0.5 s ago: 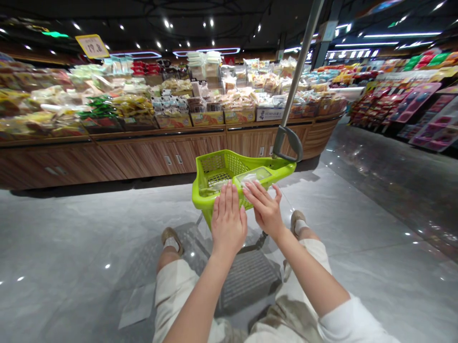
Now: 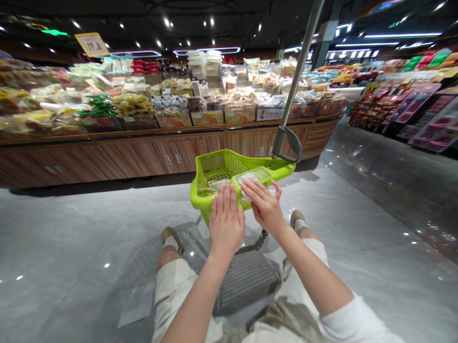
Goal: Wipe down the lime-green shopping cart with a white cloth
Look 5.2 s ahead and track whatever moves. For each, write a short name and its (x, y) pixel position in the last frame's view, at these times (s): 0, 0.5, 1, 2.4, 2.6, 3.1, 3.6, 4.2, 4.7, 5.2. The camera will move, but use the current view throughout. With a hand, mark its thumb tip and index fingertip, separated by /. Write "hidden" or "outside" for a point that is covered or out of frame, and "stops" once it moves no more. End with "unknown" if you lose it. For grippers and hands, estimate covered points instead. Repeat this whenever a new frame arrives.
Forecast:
white cloth: (247, 184) (245, 183) (249, 186) (246, 183) (275, 174) (256, 180) (250, 184) (268, 180) (275, 179) (275, 177)
right hand: (254, 199)/(241, 185) (250, 201)/(237, 188) (252, 208)/(240, 197) (253, 206)/(242, 192) (276, 192)/(268, 175) (264, 192)/(250, 180) (257, 200)/(243, 185) (272, 196)/(265, 179) (273, 197)/(271, 179) (274, 195)/(273, 177)

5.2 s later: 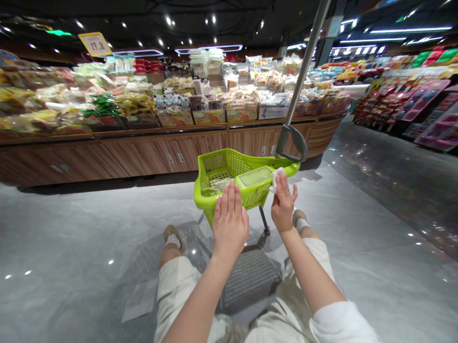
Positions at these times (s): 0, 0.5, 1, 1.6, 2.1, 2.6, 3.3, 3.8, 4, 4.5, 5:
white cloth: (278, 176) (277, 177) (287, 176) (278, 172) (274, 171) (272, 172) (255, 182) (270, 180) (276, 179) (264, 184) (261, 179)
right hand: (276, 194)/(275, 176) (277, 197)/(273, 180) (283, 194)/(284, 176) (275, 193)/(273, 173) (278, 185)/(267, 171) (275, 187)/(264, 173) (261, 202)/(250, 188) (270, 200)/(265, 184) (270, 199)/(272, 181) (262, 203)/(257, 188) (261, 201)/(256, 184)

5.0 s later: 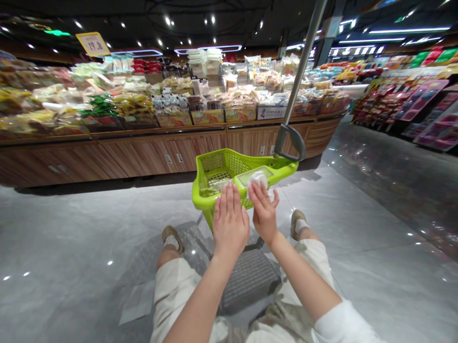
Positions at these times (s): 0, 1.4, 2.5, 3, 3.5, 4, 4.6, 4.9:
white cloth: (258, 180) (241, 182) (274, 181) (278, 177) (257, 179) (239, 183) (266, 174) (246, 185)
right hand: (258, 203)/(252, 185) (251, 204)/(237, 189) (268, 201)/(268, 186) (270, 199)/(272, 180) (262, 198)/(250, 179) (249, 203)/(235, 188) (273, 191)/(260, 175) (255, 206)/(242, 191)

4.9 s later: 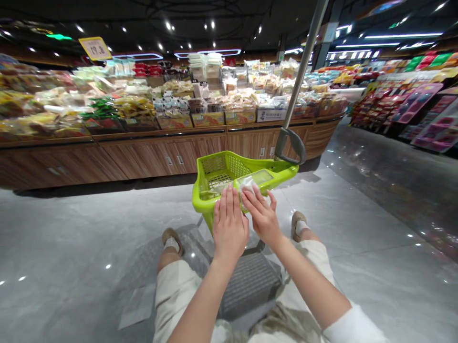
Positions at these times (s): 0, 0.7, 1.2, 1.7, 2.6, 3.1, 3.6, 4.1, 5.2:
lime-green shopping cart: (236, 177) (237, 178) (236, 179) (236, 178) (236, 177) (234, 179) (223, 192) (211, 194) (209, 195)
white cloth: (248, 186) (278, 183) (255, 192) (249, 184) (244, 184) (260, 185) (254, 193) (238, 192) (242, 207)
left hand: (241, 212)/(236, 187) (242, 212)/(236, 188) (243, 211)/(237, 187) (242, 212)/(237, 187) (241, 212)/(236, 188) (236, 213)/(236, 190) (186, 213)/(186, 198) (239, 224)/(237, 192) (228, 220)/(238, 196)
right hand: (257, 207)/(245, 192) (270, 204)/(273, 187) (256, 210)/(253, 197) (256, 207)/(243, 190) (253, 206)/(241, 188) (265, 204)/(254, 188) (257, 208)/(248, 192) (245, 220)/(235, 201) (241, 179)/(243, 146)

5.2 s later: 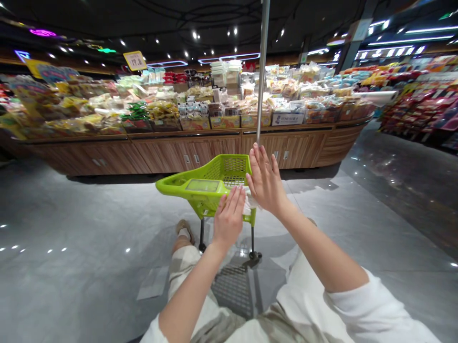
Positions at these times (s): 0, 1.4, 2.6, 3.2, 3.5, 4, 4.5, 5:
white cloth: (247, 199) (223, 193) (230, 192) (238, 195) (239, 195) (233, 191) (229, 189) (224, 188)
left hand: (235, 209)/(244, 190) (219, 204)/(222, 185) (222, 208)/(228, 189) (227, 206)/(234, 187) (233, 209)/(237, 189) (228, 208)/(230, 189) (225, 205)/(224, 187) (219, 204)/(219, 184)
right hand: (247, 175)/(250, 149) (249, 177)/(243, 156) (251, 178)/(244, 159) (251, 182)/(256, 159) (250, 190)/(256, 171) (250, 201)/(252, 179) (249, 203)/(251, 181) unknown

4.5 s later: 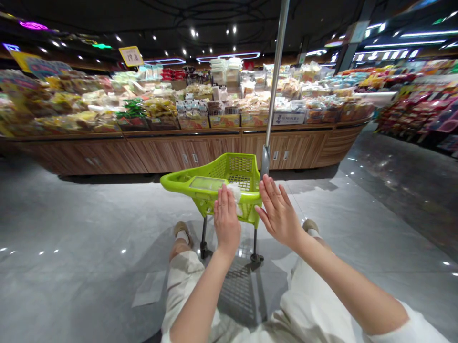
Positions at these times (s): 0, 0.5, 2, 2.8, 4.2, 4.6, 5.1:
lime-green shopping cart: (223, 184) hidden (220, 185) (224, 184) (232, 182) (234, 184) (245, 191)
white cloth: (235, 192) (228, 191) (240, 193) (243, 190) (276, 176) (272, 182) (239, 196)
left hand: (229, 210)/(230, 190) (223, 208)/(223, 186) (231, 209)/(237, 189) (240, 208)/(240, 188) (275, 189)/(264, 168) (260, 193)/(258, 177) (197, 193)/(193, 182)

